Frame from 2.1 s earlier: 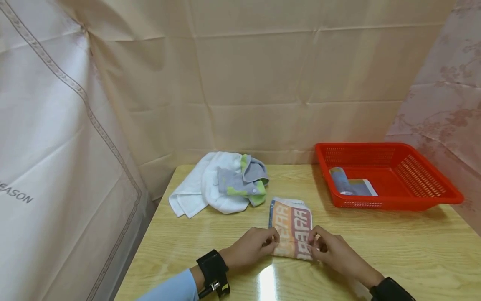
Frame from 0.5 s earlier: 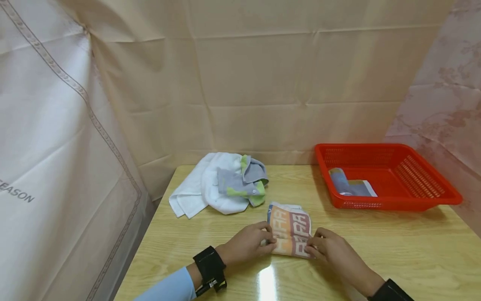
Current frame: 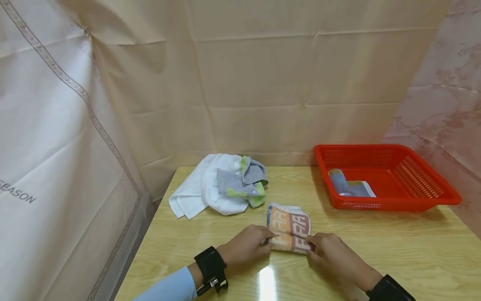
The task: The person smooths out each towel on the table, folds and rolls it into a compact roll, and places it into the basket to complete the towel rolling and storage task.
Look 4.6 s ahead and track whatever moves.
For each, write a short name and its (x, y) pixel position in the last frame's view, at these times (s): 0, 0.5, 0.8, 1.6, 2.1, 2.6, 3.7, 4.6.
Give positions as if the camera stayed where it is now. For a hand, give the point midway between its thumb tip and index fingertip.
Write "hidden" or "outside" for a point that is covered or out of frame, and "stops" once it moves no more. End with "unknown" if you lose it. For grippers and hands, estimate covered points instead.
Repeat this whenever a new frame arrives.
orange and white lettered towel: (289, 229) (288, 228) (288, 228) (288, 232) (285, 232) (285, 235) (285, 234) (280, 236)
left hand: (276, 241) (274, 234) (272, 239) (272, 230) (269, 238) (270, 230) (271, 232) (271, 237)
right hand: (307, 249) (308, 238) (308, 247) (306, 237) (302, 243) (302, 239) (296, 234) (275, 238)

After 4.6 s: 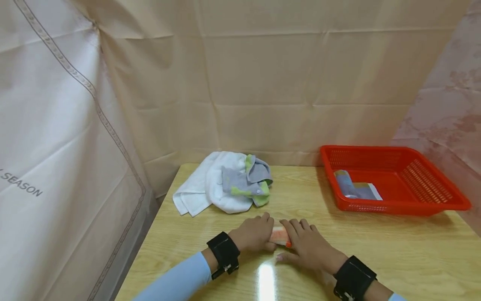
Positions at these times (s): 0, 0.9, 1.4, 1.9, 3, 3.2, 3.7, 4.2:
orange and white lettered towel: (284, 236) (298, 210) (328, 168) (326, 164) (352, 164) (357, 167) (372, 168) (375, 169)
left hand: (274, 236) (281, 216) (337, 204) (342, 200) stops
right hand: (279, 238) (306, 215) (337, 176) (335, 171) (361, 174) (367, 177) (379, 182) (381, 183)

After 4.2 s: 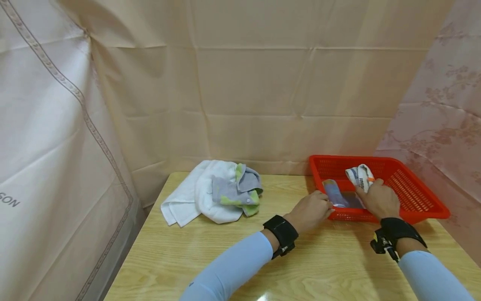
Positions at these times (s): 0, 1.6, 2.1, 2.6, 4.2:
orange and white lettered towel: (361, 177) (351, 191) (351, 191) hidden (351, 193)
green and grey towel: (238, 189) (238, 189) (238, 189) (245, 187) (273, 230)
left hand: (332, 211) (332, 210) (330, 211) (251, 192) unknown
right hand: (367, 191) (360, 200) (358, 198) unknown

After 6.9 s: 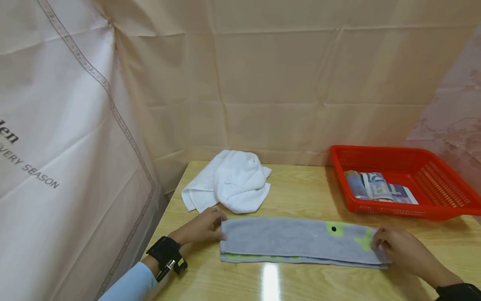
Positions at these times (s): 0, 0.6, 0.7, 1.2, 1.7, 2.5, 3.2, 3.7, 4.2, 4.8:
green and grey towel: (303, 241) (318, 242) (316, 243) (300, 243) (299, 250) (296, 237) (297, 234) stops
left hand: (228, 228) (258, 215) (258, 217) (264, 236) (271, 246) (279, 274) (286, 252) (282, 259) (284, 243) (282, 248)
right hand: (372, 246) (251, 226) (254, 220) (319, 213) (328, 230) (300, 275) (310, 258) (311, 265) (314, 246) (312, 253)

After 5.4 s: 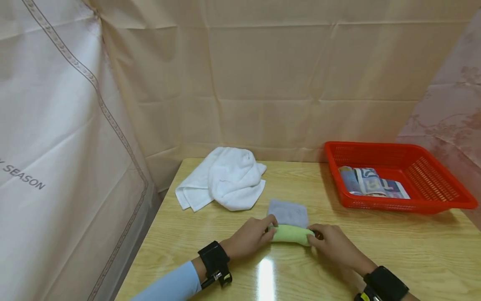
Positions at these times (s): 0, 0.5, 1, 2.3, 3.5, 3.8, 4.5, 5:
green and grey towel: (289, 226) (288, 225) (288, 229) (288, 228) (284, 222) (285, 220) stops
left hand: (278, 230) (276, 235) (275, 226) (273, 225) (273, 223) (274, 216) stops
right hand: (305, 235) (305, 239) (303, 234) (304, 231) (298, 225) (299, 222) (289, 217) (287, 215)

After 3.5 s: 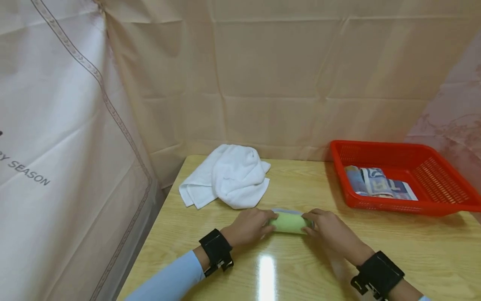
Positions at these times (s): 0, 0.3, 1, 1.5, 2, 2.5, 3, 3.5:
green and grey towel: (289, 222) (289, 220) (288, 218) (286, 218) (295, 211) (312, 205) (344, 177) (361, 173)
left hand: (278, 222) (278, 215) (278, 220) (277, 217) (286, 212) (300, 201) (328, 196) (352, 198)
right hand: (303, 225) (304, 222) (293, 217) (291, 215) (302, 213) (315, 206) (352, 181) (370, 178)

